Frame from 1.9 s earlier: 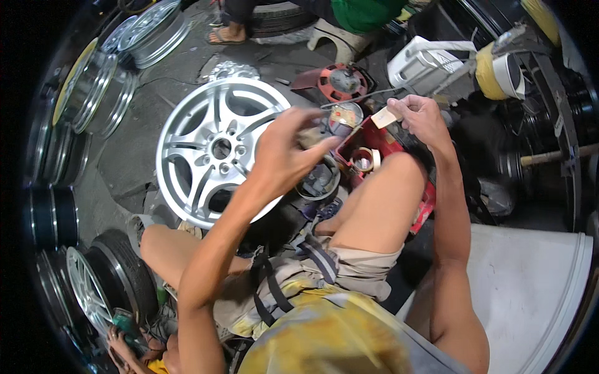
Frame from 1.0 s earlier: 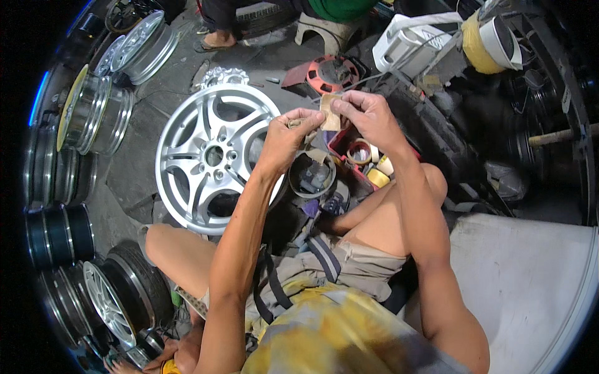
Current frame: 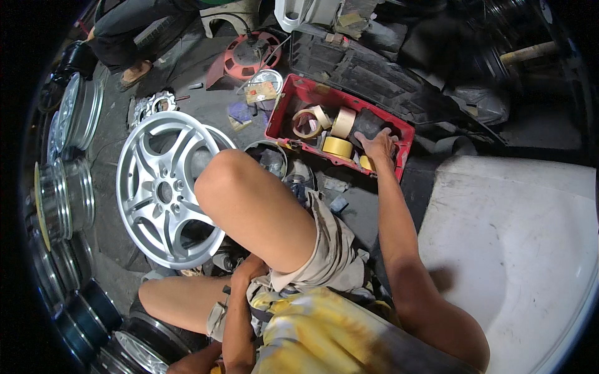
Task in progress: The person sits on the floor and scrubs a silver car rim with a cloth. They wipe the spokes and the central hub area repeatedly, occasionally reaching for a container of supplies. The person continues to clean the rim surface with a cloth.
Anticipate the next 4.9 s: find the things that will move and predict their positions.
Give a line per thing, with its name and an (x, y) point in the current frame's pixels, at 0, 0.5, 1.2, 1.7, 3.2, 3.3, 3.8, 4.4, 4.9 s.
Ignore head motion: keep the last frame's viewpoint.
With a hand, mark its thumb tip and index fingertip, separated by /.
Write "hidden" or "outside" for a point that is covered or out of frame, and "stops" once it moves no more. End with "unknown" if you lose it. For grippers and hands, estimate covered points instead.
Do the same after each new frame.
small tan sandpaper piece: hidden hidden hidden hidden hidden hidden (392, 124) (264, 173) (274, 194)
dark grey curled sheet: (369, 124) (288, 124) (311, 112) (311, 112) (311, 112) (311, 112) (311, 112) hidden hidden
large beige rag: hidden (383, 150) (378, 141) (374, 145) (288, 123) stops
narrow yellow tape roll: (367, 163) (367, 163) (367, 163) (364, 158) (310, 131) stops
left hand: (267, 265)/(269, 256) (268, 261)/(270, 252) (268, 267)/(269, 258) (270, 263)/(271, 255) (267, 271)/(264, 266) (267, 271)/(265, 266) (265, 252)/(266, 246) (250, 208)/(251, 194) (247, 214)/(240, 204)
right hand: (355, 135)/(386, 132) (286, 127)/(302, 114) (362, 159)/(386, 144) (361, 162)/(374, 149) (379, 133)/(380, 135) (383, 132)/(384, 132) (395, 118)/(393, 115) (254, 165)/(259, 159) (270, 187)/(268, 180)

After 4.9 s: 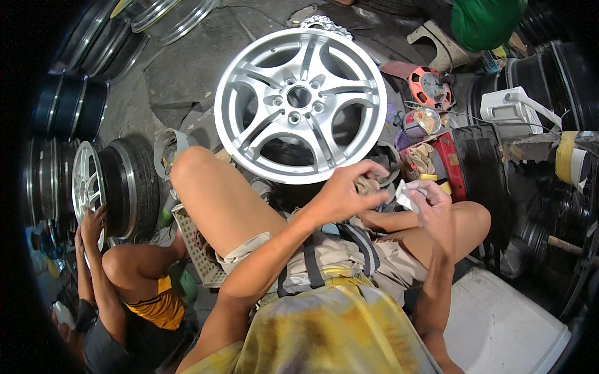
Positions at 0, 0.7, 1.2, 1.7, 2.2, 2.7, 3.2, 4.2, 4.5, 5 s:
small crumpled beige cloth: (367, 185) (356, 185) (361, 175) (355, 189) (342, 178) (350, 196) (336, 183) (229, 79) stops
small tan sandpaper piece: (405, 195) (389, 185) (393, 186) (368, 198) (369, 192) (374, 204) (361, 189) hidden hidden hidden
left hand: (385, 190)/(385, 178) (380, 185)/(376, 196) (346, 157)/(361, 156) (352, 176)/(363, 175) (343, 165)/(354, 165) (363, 200)/(364, 200) (346, 188)/(343, 182) (235, 78)/(238, 74) stops
right hand: (411, 189)/(408, 184) (390, 187)/(392, 188) (389, 191)/(394, 188) (368, 211)/(363, 195) (373, 203)/(372, 188) (364, 211)/(364, 207) (354, 198)/(358, 188) (317, 128)/(324, 130) (317, 124)/(322, 127) (320, 128)/(328, 132)

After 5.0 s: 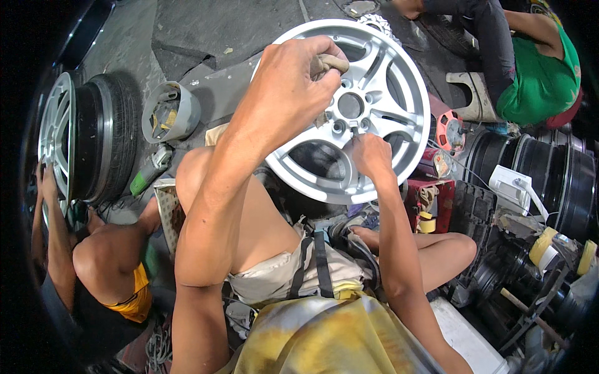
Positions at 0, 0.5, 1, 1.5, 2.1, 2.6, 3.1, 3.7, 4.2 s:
small crumpled beige cloth: (328, 65) (331, 70) (335, 72) (331, 73) (340, 59) (336, 47) (345, 46) hidden hidden
left hand: (337, 73)/(335, 67) (338, 75)/(337, 70) (342, 80)/(343, 74) (341, 79)/(342, 75) (339, 66)/(339, 58) (329, 57)/(333, 41) (331, 57)/(338, 46) (345, 83)/(336, 64) (351, 138)/(355, 133)
right hand: (353, 140)/(357, 145) (355, 142)/(356, 146) (350, 139)/(351, 141) (361, 147)/(361, 149) (373, 138)/(370, 137) (375, 144)/(372, 144) (372, 141)/(372, 137) (376, 161)/(375, 157) (418, 179)/(417, 179)

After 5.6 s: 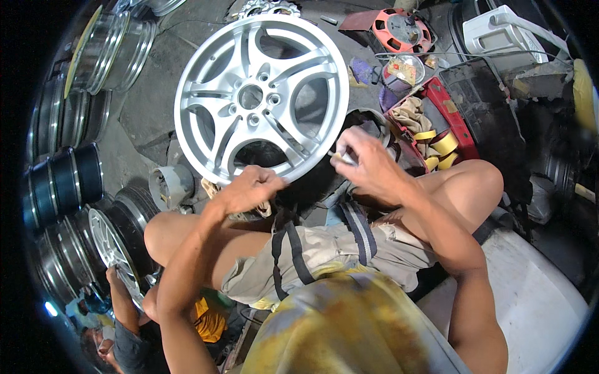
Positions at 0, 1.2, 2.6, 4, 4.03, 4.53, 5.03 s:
small crumpled beige cloth: (259, 206) (258, 174) (243, 150) (240, 139) stops
small tan sandpaper piece: (344, 157) (300, 140) (311, 150) hidden hidden hidden hidden
left hand: (286, 186)/(271, 193) (284, 144)/(289, 144) (249, 127)/(253, 120) (226, 115)/(233, 109) (226, 115)/(233, 109) (218, 119)/(226, 111) (216, 114)/(224, 106)
right hand: (339, 160)/(348, 149) (312, 156)/(325, 154) (308, 153)/(305, 143) (316, 144)/(328, 142) (317, 144)/(327, 142) (323, 144)/(330, 145) (322, 138)/(323, 138)

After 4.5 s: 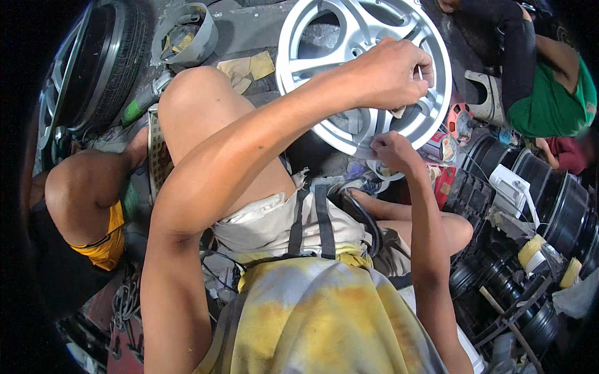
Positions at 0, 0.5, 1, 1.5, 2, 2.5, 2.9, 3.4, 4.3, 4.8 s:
small crumpled beige cloth: (400, 108) (402, 107) (391, 81) (383, 96) (382, 100) (379, 113) (374, 117) (369, 122) (361, 102) (350, 97)
small tan sandpaper piece: hidden hidden hidden hidden hidden (435, 158) (423, 157) (430, 152) (437, 160) (433, 163)
left hand: (427, 86)/(422, 81) (432, 83)/(424, 77) (414, 79)/(398, 65) (382, 100)/(382, 90) (373, 95)/(384, 83) (373, 113)/(384, 102) (361, 150)/(368, 143) (350, 132)/(368, 127) (351, 105)/(369, 104) (346, 94)/(343, 92)
right hand: (377, 143)/(377, 147) (379, 138)/(375, 137) (371, 138)/(372, 143) (368, 141)/(368, 144) (368, 142)/(368, 146) (434, 161)/(427, 164) (424, 164)/(419, 159) (432, 163)/(430, 156) (437, 172)/(436, 165) (433, 175)/(431, 171)

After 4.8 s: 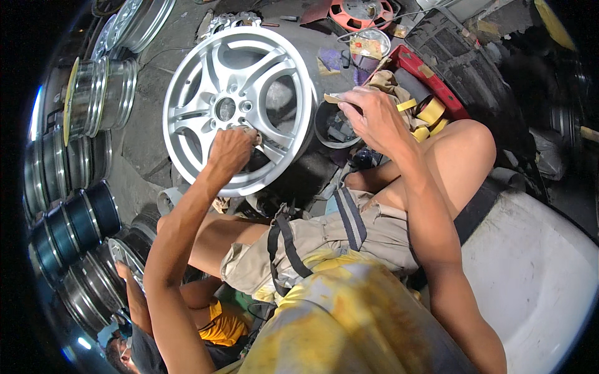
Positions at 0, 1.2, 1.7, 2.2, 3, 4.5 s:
small crumpled beige cloth: (255, 138) (290, 157) (274, 135) hidden hidden (131, 151)
small tan sandpaper piece: (333, 98) (346, 94) (345, 94) (271, 46) (273, 121) hidden
left hand: (248, 143)/(247, 143) (287, 160)/(290, 146) (267, 137)/(263, 128) (198, 166)/(203, 182) (174, 147)/(173, 147) (131, 149)/(135, 146)
right hand: (347, 106)/(348, 102) (342, 96)/(348, 92) (339, 96)/(348, 104) (264, 46)/(271, 40) (271, 123)/(276, 119) (257, 126)/(261, 125)

